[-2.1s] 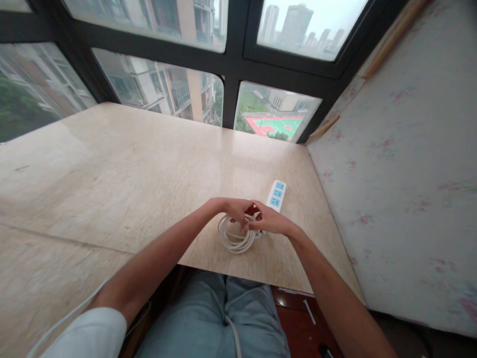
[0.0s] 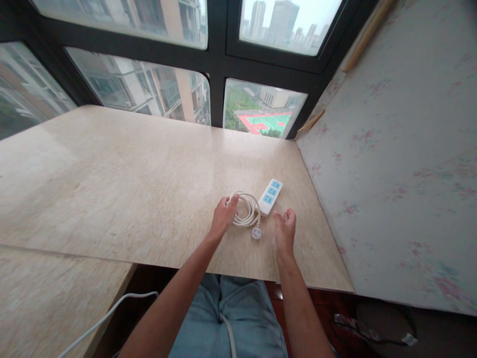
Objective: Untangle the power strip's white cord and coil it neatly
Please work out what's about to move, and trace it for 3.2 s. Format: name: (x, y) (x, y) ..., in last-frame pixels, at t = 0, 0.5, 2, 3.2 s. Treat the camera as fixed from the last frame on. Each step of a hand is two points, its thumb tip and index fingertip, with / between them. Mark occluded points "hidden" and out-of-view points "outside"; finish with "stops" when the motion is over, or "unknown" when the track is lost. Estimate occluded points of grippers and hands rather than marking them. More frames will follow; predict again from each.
white power strip with cord: (258, 207) (260, 201) (294, 163) (290, 165)
left hand: (236, 195)/(236, 203) (237, 194)/(236, 195) (284, 155)/(282, 163) (223, 203)/(228, 203)

